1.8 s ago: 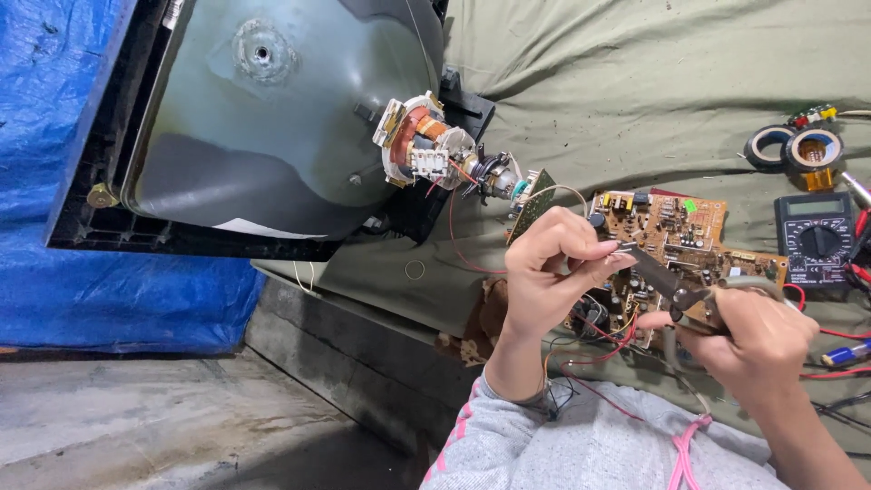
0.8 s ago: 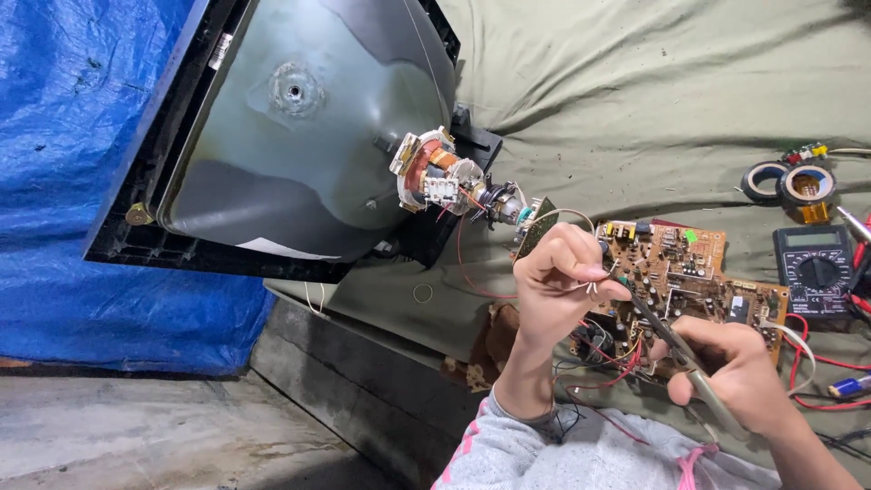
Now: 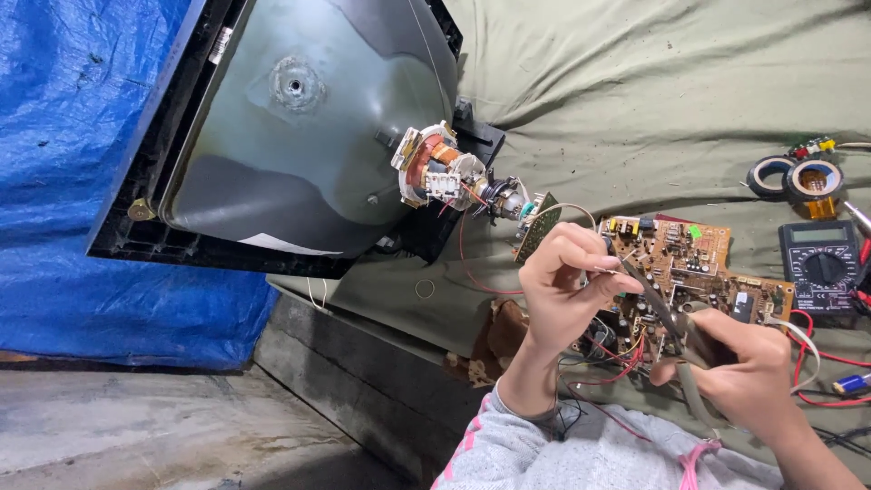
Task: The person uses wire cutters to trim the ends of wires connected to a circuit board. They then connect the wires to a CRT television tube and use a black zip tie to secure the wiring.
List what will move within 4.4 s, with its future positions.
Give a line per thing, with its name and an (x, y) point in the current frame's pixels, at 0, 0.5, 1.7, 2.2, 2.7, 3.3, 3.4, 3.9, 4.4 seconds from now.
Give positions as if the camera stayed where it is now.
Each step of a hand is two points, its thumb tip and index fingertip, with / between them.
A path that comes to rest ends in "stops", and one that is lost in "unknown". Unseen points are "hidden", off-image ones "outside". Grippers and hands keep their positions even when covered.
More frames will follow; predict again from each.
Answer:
left hand: (633, 283)/(609, 270) (628, 276)/(597, 275) (635, 268)/(598, 279) (617, 269)/(609, 261) (604, 259)/(610, 241) (610, 272)/(607, 257) stops
right hand: (658, 364)/(677, 349) (640, 364)/(678, 336) (641, 330)/(692, 328) (660, 354)/(675, 329) (664, 404)/(658, 341) (646, 367)/(696, 342) (644, 369)/(693, 336) (644, 373)/(700, 333) (663, 359)/(696, 359)

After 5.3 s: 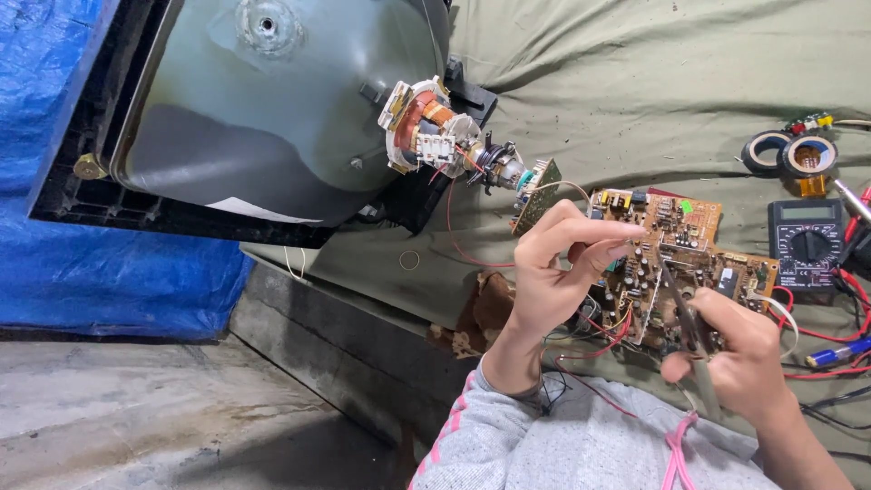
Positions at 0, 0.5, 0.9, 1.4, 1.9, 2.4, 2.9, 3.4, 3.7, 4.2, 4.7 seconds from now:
grey-handled metal scissors: (689, 321) (682, 316) (677, 314) (676, 318) (674, 316) (685, 330) (690, 332) (679, 315) (683, 304) (695, 297) (684, 310)
white multi-wire cable: (588, 199) (589, 199) (589, 199) (592, 198) (591, 197) (606, 193) (606, 192) (601, 192) (602, 193) stops
left hand: (625, 245)/(627, 230) (613, 238)/(620, 251) (608, 247)/(623, 257) (608, 248)/(623, 264) (608, 244)/(626, 265) (650, 304)/(635, 273) (637, 260)/(621, 257) (631, 256)/(589, 246) (632, 259)/(587, 245) (630, 253)/(593, 239) (634, 254)/(611, 237)
right hand: (666, 376)/(678, 320) (648, 354)/(708, 341) (643, 344)/(705, 344) (647, 352)/(699, 345) (642, 346)/(699, 343) (652, 365)/(684, 339) (693, 380)/(672, 345) (643, 353)/(686, 327) (648, 332)/(689, 307) (643, 328)/(719, 299) (650, 343)/(702, 332)

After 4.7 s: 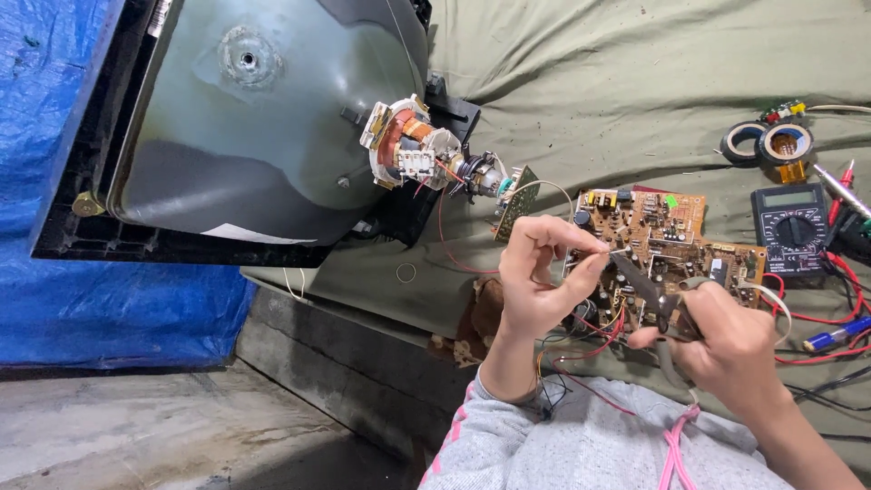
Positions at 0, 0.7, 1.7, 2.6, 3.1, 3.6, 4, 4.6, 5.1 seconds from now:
grey-handled metal scissors: (664, 305) (655, 320) (663, 335) (689, 314) (665, 319) (675, 302) (675, 301) (677, 326) (679, 302)
left hand: (600, 255)/(577, 240) (600, 279)/(563, 260) (600, 263)/(539, 266) (584, 256)/(565, 249) (602, 244)/(590, 231) (601, 243)/(604, 233) (599, 247)/(602, 225) (600, 254)/(587, 252) (589, 240)/(592, 250)
right hand: (634, 340)/(684, 325) (628, 354)/(655, 336) (636, 374)/(646, 345) (665, 350)/(665, 320) (631, 369)/(668, 320) (681, 320)/(698, 327) (684, 325)/(690, 329) (682, 369)/(666, 349) (645, 337)/(685, 311)

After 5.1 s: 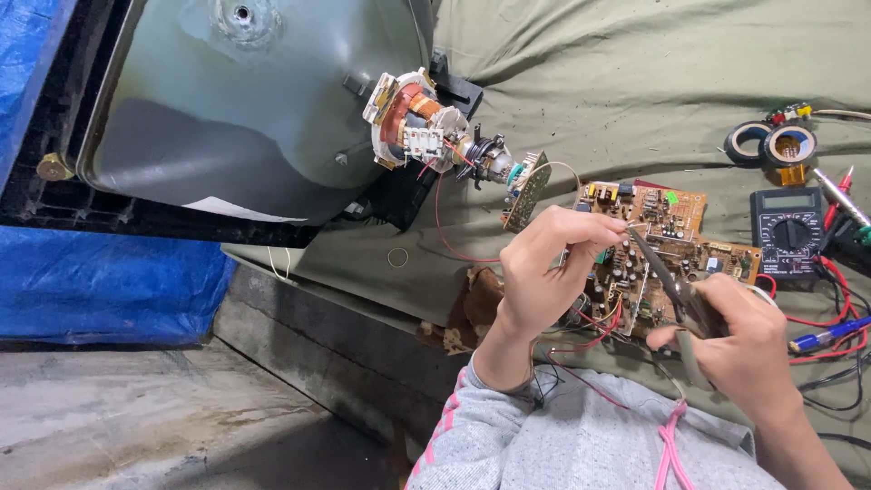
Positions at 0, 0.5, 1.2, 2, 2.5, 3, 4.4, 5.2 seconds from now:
grey-handled metal scissors: (682, 298) (678, 290) (672, 292) (673, 293) (668, 291) (664, 294) (706, 306) (677, 291)
left hand: (609, 231)/(612, 241) (602, 227)/(610, 239) (586, 223)/(600, 239) (613, 234)/(610, 233) (606, 239)/(597, 248) (609, 243)/(593, 253) (597, 236)/(593, 236) (619, 224)/(631, 212)
right hand: (645, 332)/(687, 307) (645, 327)/(690, 298) (645, 319)/(692, 305) (639, 325)/(689, 318) (646, 300)/(687, 318) (641, 285)/(666, 305) (671, 334)/(683, 309) (634, 320)/(690, 312)

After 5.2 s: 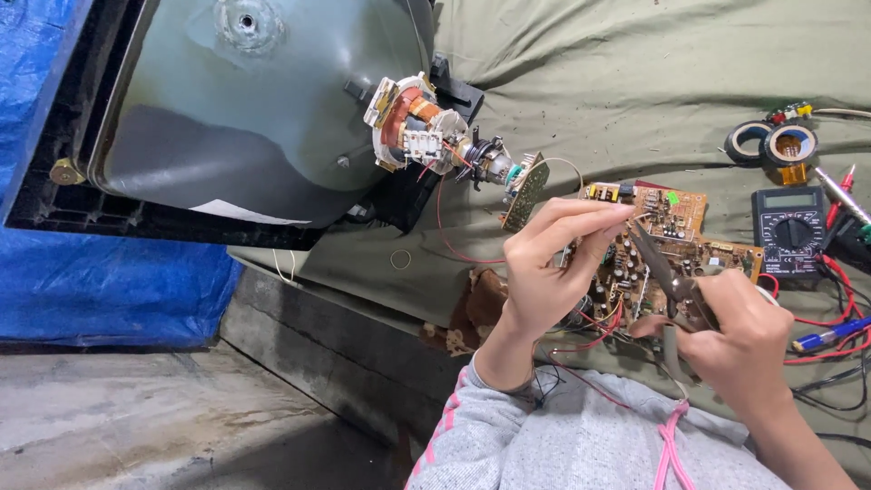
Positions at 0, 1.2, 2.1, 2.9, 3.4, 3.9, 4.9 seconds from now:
grey-handled metal scissors: (676, 290) (682, 288) (678, 286) (678, 285) (673, 292) (665, 288) (657, 290)
left hand: (615, 223)/(625, 210) (616, 226)/(594, 205) (609, 230)/(592, 214) (611, 232)/(590, 217) (630, 261)/(585, 214) (604, 226)/(582, 219) (588, 227)/(579, 240)
right hand: (634, 319)/(690, 310) (670, 306)/(667, 313) (632, 320)/(697, 307) (643, 314)/(688, 311) (640, 328)/(691, 315) (625, 320)/(697, 312) (619, 317)/(674, 316)

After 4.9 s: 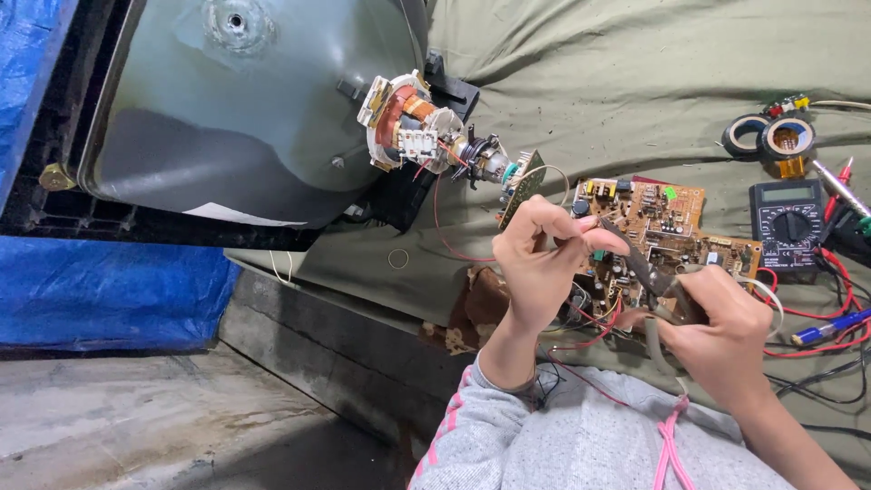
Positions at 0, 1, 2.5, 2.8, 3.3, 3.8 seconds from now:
grey-handled metal scissors: (656, 286) (798, 216) outside (870, 113) stops
white multi-wire cable: (566, 181) (574, 182) (590, 202) (573, 203) (585, 208) (602, 224)
left hand: (586, 223)/(577, 237) (585, 235)/(578, 216) (631, 266)/(632, 253) (595, 290)/(591, 240) (537, 289)/(601, 259) (577, 310)/(620, 277)
right hand: (618, 314)/(673, 311) (762, 237)/(791, 253) (870, 162)/outside (769, 223)/(748, 200) unknown

